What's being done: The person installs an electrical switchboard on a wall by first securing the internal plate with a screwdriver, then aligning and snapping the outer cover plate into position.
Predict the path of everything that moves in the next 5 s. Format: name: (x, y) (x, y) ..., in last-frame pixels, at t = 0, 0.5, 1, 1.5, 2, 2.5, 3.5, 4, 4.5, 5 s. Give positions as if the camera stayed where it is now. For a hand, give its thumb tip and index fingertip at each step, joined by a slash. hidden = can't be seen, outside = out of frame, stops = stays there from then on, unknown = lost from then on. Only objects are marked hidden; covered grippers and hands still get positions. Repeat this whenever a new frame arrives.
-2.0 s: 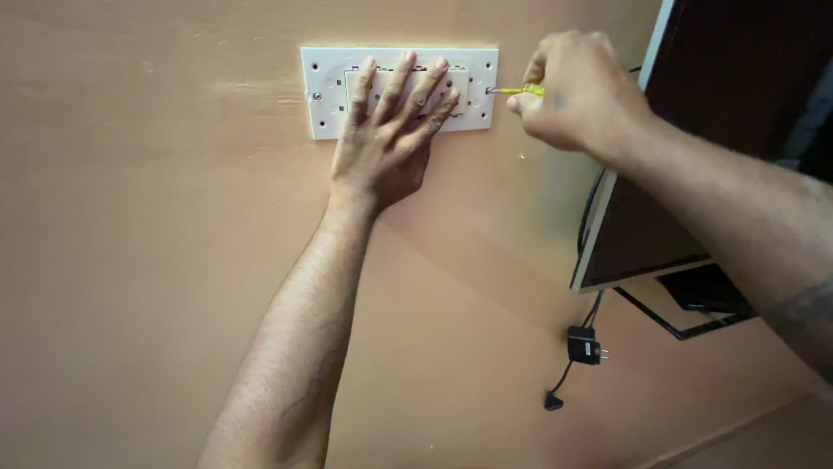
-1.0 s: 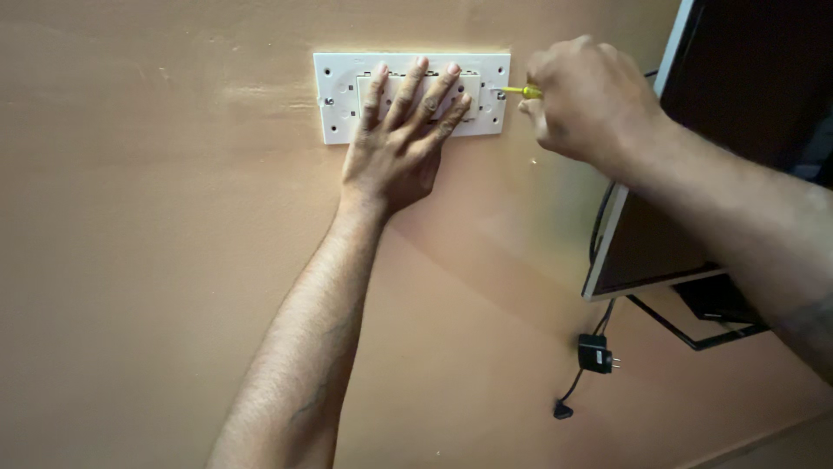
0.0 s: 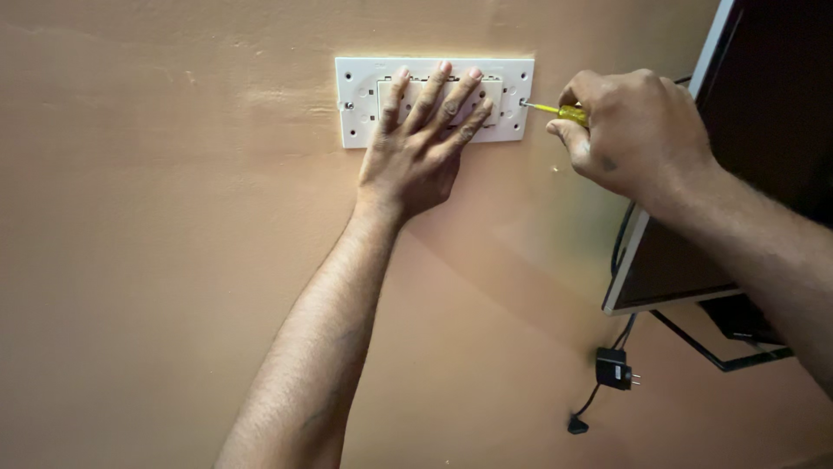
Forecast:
yellow screwdriver: (568, 113) (568, 112) (561, 108) (548, 102) (550, 105) (533, 113) (574, 114) (570, 113) (548, 100) (552, 97)
right hand: (552, 127)/(575, 114) (555, 124)/(581, 118) (555, 122)/(576, 111) (567, 108)/(581, 121) (561, 96)/(575, 128) (543, 114)/(571, 122) (559, 121)/(580, 109) (561, 112)/(579, 128) (557, 96)/(583, 118) (562, 93)/(593, 133)

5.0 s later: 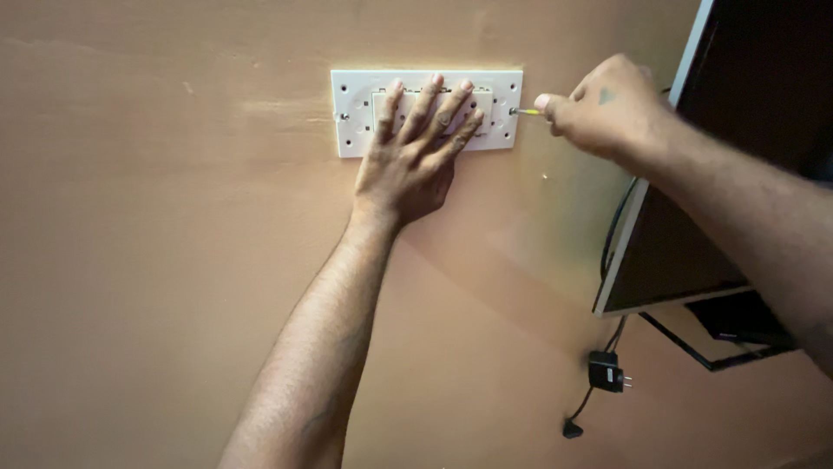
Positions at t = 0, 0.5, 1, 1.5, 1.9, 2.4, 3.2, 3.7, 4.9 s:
yellow screwdriver: (536, 112) (533, 117) (528, 117) (544, 118) (554, 128) (560, 124) (557, 124) (545, 119) (535, 118)
right hand: (546, 108)/(576, 146) (546, 114)/(581, 155) (534, 116)/(558, 131) (528, 122)/(553, 125) (548, 116)/(578, 134) (542, 137)/(558, 120) (541, 131)/(555, 122) (549, 119)/(560, 115) (544, 116)/(577, 153)

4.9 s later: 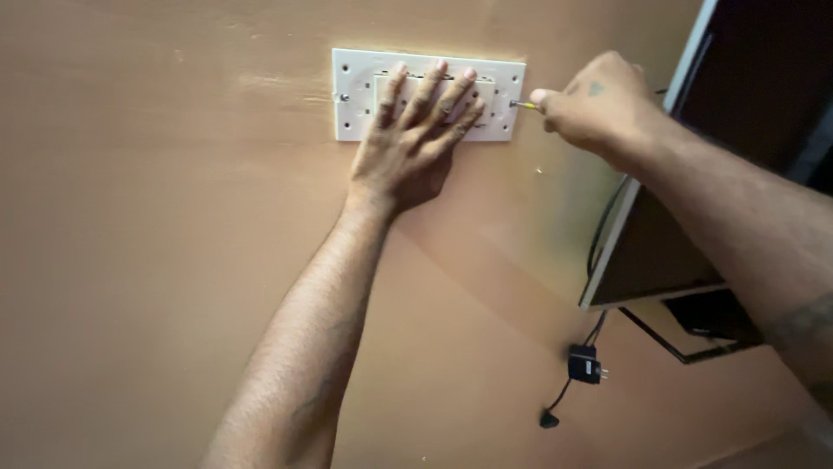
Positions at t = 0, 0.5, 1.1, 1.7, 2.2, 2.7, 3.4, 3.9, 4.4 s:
right hand: (540, 104)/(571, 142) (538, 94)/(564, 137) (543, 124)/(558, 138) (526, 106)/(566, 106) (571, 94)/(587, 114) (546, 93)/(569, 114) (540, 98)/(557, 109) (533, 112)/(559, 132) (524, 111)/(556, 111)

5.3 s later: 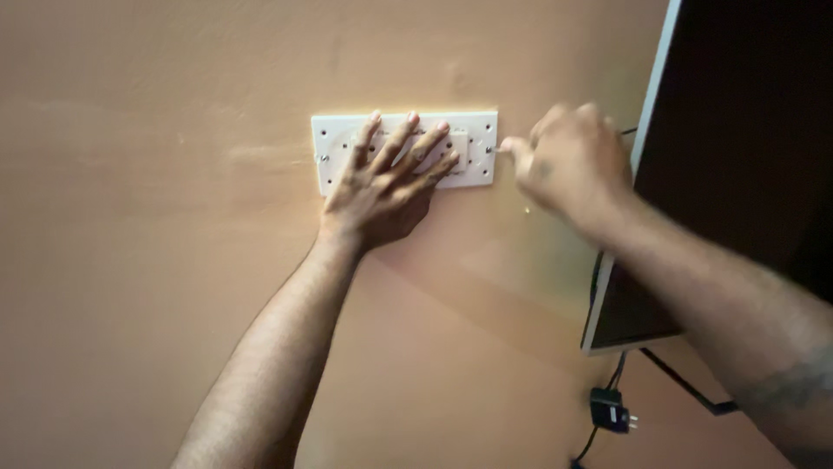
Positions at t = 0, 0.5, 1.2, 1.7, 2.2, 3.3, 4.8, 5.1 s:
yellow screwdriver: (504, 150) (500, 151) (520, 154) (507, 158) (506, 160) (522, 157) (506, 153) (519, 153)
right hand: (509, 147)/(544, 175) (510, 150)/(532, 185) (506, 161)/(527, 160) (502, 167)/(527, 159) (502, 167)/(530, 167) (510, 167)/(534, 161) (504, 161)/(537, 156) (494, 160)/(521, 150)

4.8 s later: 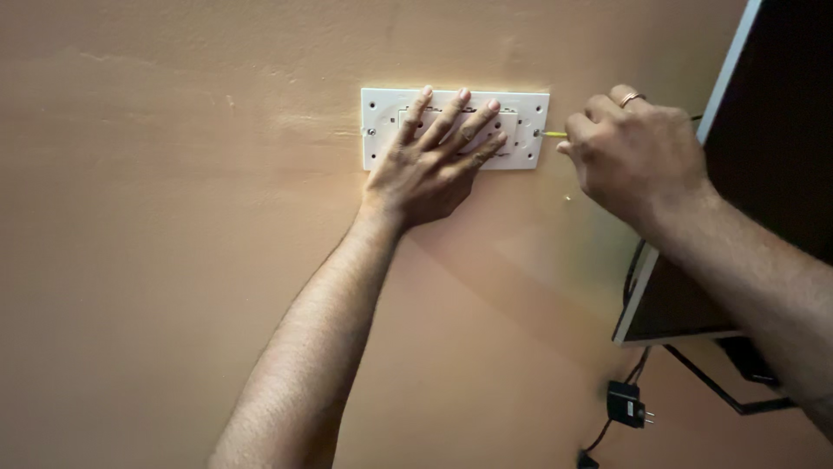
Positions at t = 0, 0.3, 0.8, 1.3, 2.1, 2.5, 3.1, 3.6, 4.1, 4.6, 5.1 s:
yellow screwdriver: (560, 134) (572, 135) (561, 136) (561, 136) (553, 130) (557, 131) (573, 138) (574, 135) (560, 131) (561, 130) (580, 130)
right hand: (556, 142)/(593, 139) (545, 141)/(575, 132) (546, 144)/(595, 150) (556, 143)/(590, 141) (566, 134)/(584, 140) (564, 126)/(593, 143) (562, 132)/(588, 135) (564, 141)/(583, 142) (557, 137)/(590, 133) (567, 144)/(612, 156) (565, 142)/(613, 160)

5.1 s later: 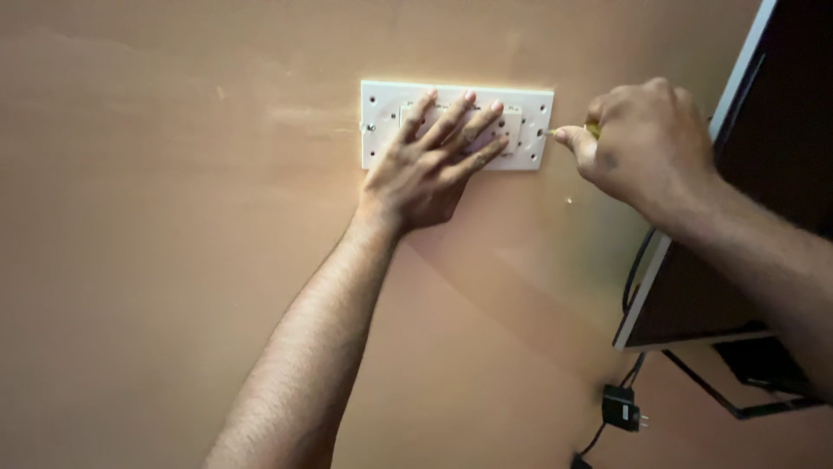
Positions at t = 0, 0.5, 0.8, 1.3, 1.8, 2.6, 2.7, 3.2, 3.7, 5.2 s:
yellow screwdriver: (583, 130) (560, 130) (560, 131) (575, 131) (555, 133) (557, 130) (565, 131) (562, 128) (580, 127) (579, 132)
left hand: (463, 168)/(504, 134) (461, 169)/(503, 133) (464, 168)/(504, 132) (463, 167)/(503, 129) (461, 169)/(502, 132) (461, 165)/(501, 135) (456, 165)/(504, 136) (456, 166)/(499, 134) (429, 173)/(412, 85) (429, 168)/(414, 93)
right hand: (568, 143)/(617, 162) (569, 126)/(601, 164) (566, 140)/(616, 157) (570, 138)/(605, 169) (565, 141)/(582, 167) (587, 123)/(592, 132) (568, 147)/(602, 150) (565, 133)/(602, 147) (601, 122)/(622, 145) (576, 140)/(591, 135)

